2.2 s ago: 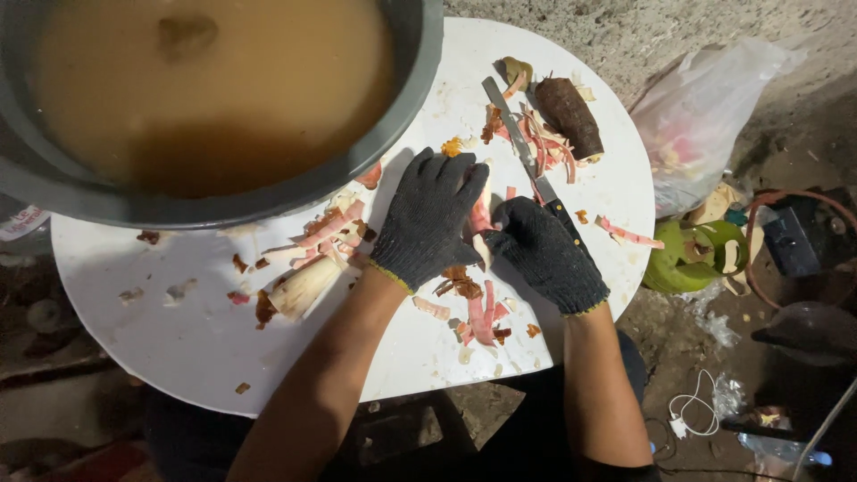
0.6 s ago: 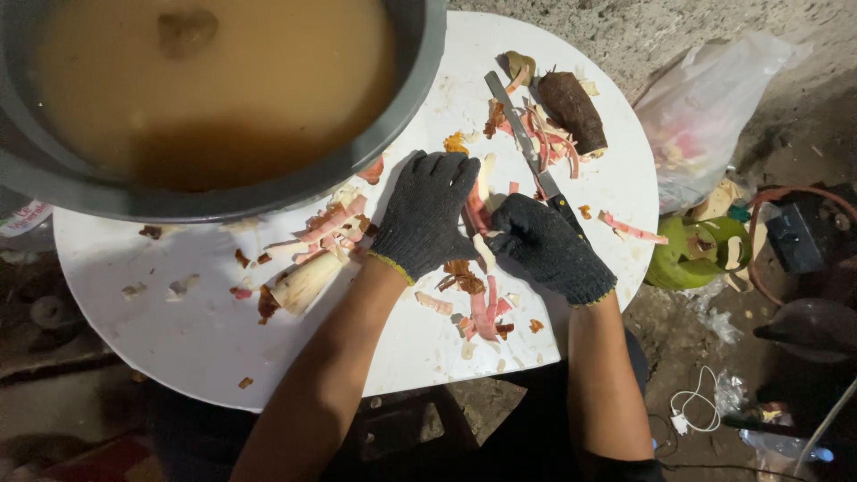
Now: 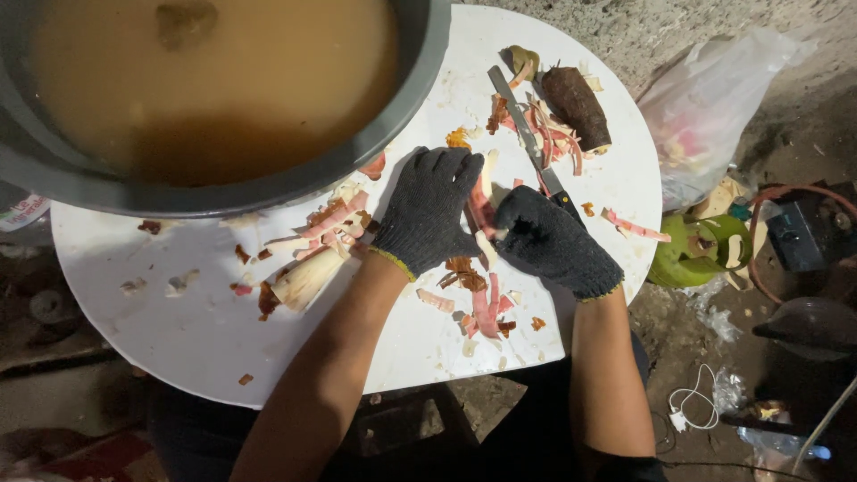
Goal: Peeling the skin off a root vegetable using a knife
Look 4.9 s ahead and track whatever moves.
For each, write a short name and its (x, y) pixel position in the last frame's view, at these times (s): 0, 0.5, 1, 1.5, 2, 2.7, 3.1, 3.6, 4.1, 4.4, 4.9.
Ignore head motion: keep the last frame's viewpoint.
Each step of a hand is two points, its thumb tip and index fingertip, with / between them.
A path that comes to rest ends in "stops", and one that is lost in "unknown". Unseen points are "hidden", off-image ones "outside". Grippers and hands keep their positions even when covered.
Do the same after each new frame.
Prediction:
partly peeled pink and white cassava piece: (479, 199) (479, 203) (483, 213) (491, 214) (493, 213) (481, 218) (487, 204) (504, 195) (494, 195) (491, 196) (489, 201)
left hand: (480, 240)/(482, 158) (479, 242)/(487, 160) (474, 233)/(475, 162) (471, 208)/(486, 198) (481, 214)/(480, 196) (480, 221)/(484, 195) (484, 201)/(475, 170) (502, 207)/(515, 182) (498, 200)/(498, 171) (500, 203)/(500, 174) (503, 204)/(504, 180)
right hand: (496, 244)/(503, 225) (510, 269)/(512, 255) (528, 210)/(542, 177) (492, 225)/(501, 207) (494, 228)/(512, 202) (472, 225)/(478, 206) (493, 224)/(505, 194) (507, 211)/(516, 172) (505, 202)/(513, 185) (500, 196)/(510, 184) (495, 204)/(510, 182)

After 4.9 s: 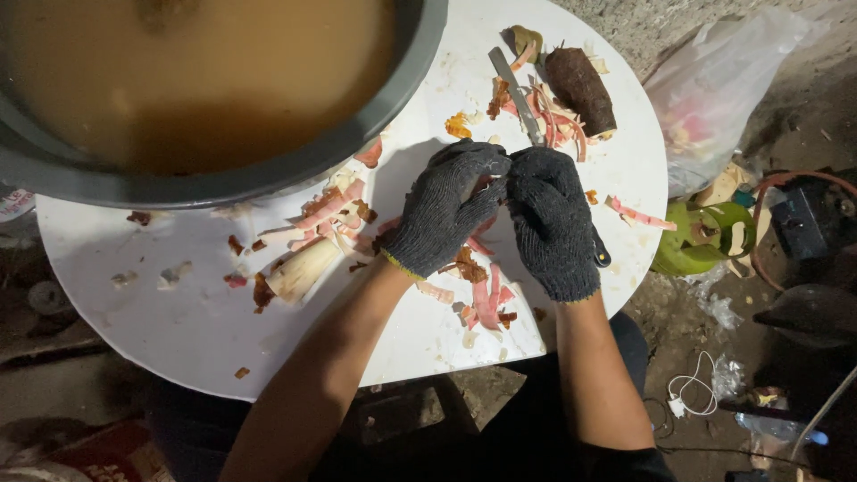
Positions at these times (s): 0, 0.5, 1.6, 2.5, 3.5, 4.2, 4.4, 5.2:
partly peeled pink and white cassava piece: (490, 187) (491, 205) (470, 188) stops
left hand: (505, 191)/(506, 165) (501, 188)/(503, 180) (467, 150)/(467, 137) (459, 150)/(464, 133) (469, 158)/(472, 141) (469, 157)/(470, 140) (473, 157)/(472, 139) (463, 154)/(463, 137)
right hand: (497, 190)/(512, 168) (491, 200)/(510, 170) (470, 170)/(481, 154) (471, 184)/(478, 176) (488, 191)/(480, 167) (471, 214)/(470, 189) (483, 198)/(492, 185) (465, 196)/(478, 195)

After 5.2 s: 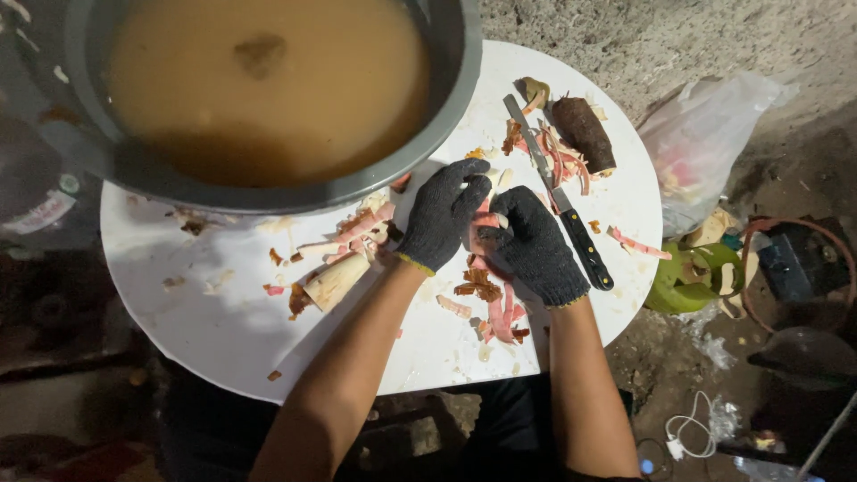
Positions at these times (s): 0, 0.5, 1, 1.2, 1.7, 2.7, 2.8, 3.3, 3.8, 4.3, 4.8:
partly peeled pink and white cassava piece: (485, 209) (481, 212) (484, 214) (486, 214) (487, 217) (484, 210) (485, 210) (484, 211) (479, 209) (478, 226) (480, 223)
long strip of cassava peel: hidden hidden hidden hidden (496, 259) (492, 251) (493, 252) (488, 260) (489, 261) (482, 255) (497, 232)
left hand: (484, 183)/(483, 169) (487, 181)/(490, 168) (494, 184)/(497, 171) (493, 186)/(495, 171) (495, 186)/(496, 169) (486, 186)/(487, 167) (488, 186)/(489, 167) (488, 185)/(489, 167) (483, 184)/(484, 167) (485, 282)/(493, 191) (489, 270)/(500, 191)
right hand: (484, 219)/(496, 219) (486, 226)/(499, 221) (489, 242)/(500, 237) (490, 254)/(512, 222) (493, 263)/(508, 234) (471, 249)/(487, 234) (471, 248)/(486, 231) (473, 258)/(488, 243) (474, 257)/(483, 232) (475, 243)/(495, 221) (491, 230)/(503, 214)

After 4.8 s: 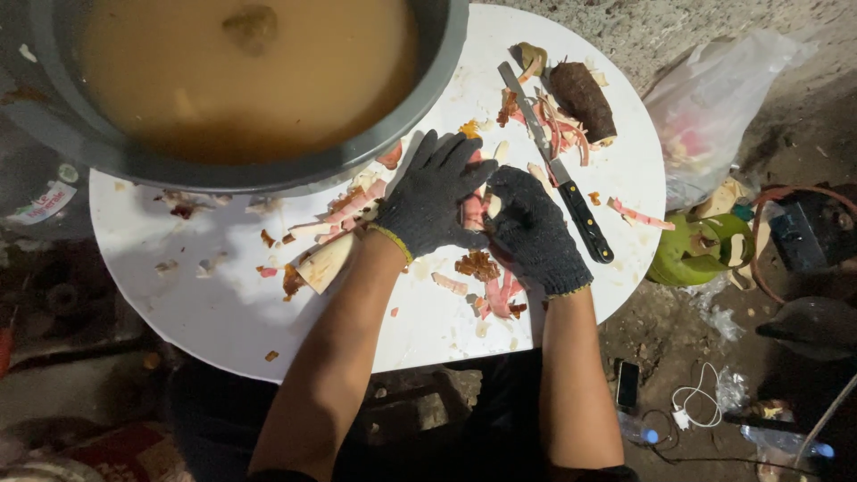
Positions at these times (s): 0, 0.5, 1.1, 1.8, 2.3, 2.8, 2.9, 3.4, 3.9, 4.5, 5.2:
partly peeled pink and white cassava piece: (474, 198) (477, 197) (477, 195) (472, 192) (472, 189) (472, 191) (473, 188) (474, 206) (489, 199) (503, 201) (489, 191)
long strip of cassava peel: (493, 208) (491, 232) (501, 221) (487, 233) (491, 232) (493, 240) (498, 237) (557, 133) (543, 134) stops
left hand: (485, 247)/(494, 164) (481, 232)/(492, 158) (481, 234)/(493, 155) (476, 217)/(483, 147) (476, 210)/(477, 146) (483, 212)/(477, 147) (488, 213)/(478, 144) (492, 253)/(484, 154) (488, 214)/(485, 179) (502, 203)/(498, 190) (487, 214)/(481, 159)
right hand: (486, 206)/(498, 188) (481, 187)/(484, 161) (481, 224)/(493, 200) (487, 235)/(495, 215) (492, 245)/(499, 230) (491, 235)/(497, 223) (494, 231)/(500, 220) (554, 166)/(593, 146) (500, 217)/(513, 201) (508, 213)/(515, 200) (495, 203)/(520, 180)

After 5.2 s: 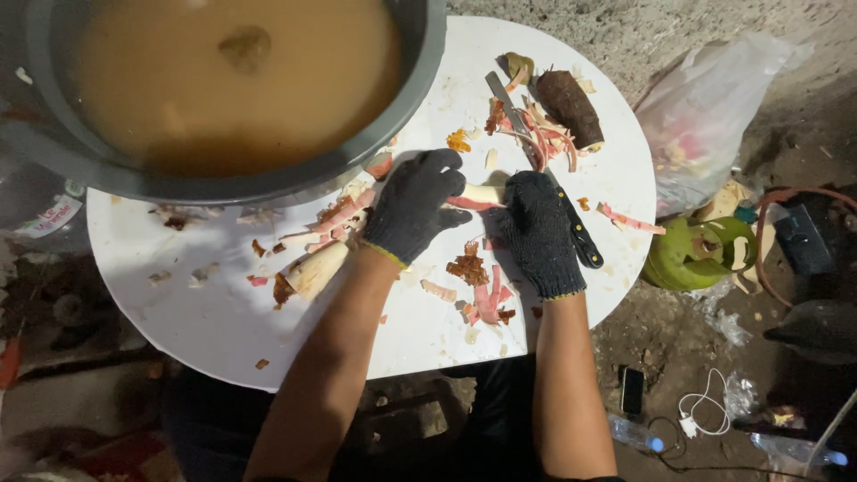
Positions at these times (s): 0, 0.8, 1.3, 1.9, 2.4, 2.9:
left hand: (476, 220)/(468, 166) (477, 210)/(479, 186) (478, 211)/(470, 192) (469, 207)/(467, 189) (465, 206)/(467, 193) (470, 198)/(480, 187)
right hand: (483, 209)/(509, 186) (482, 216)/(497, 205) (479, 207)/(499, 207) (480, 204)/(481, 184) (477, 204)/(481, 198) (480, 205)/(488, 183)

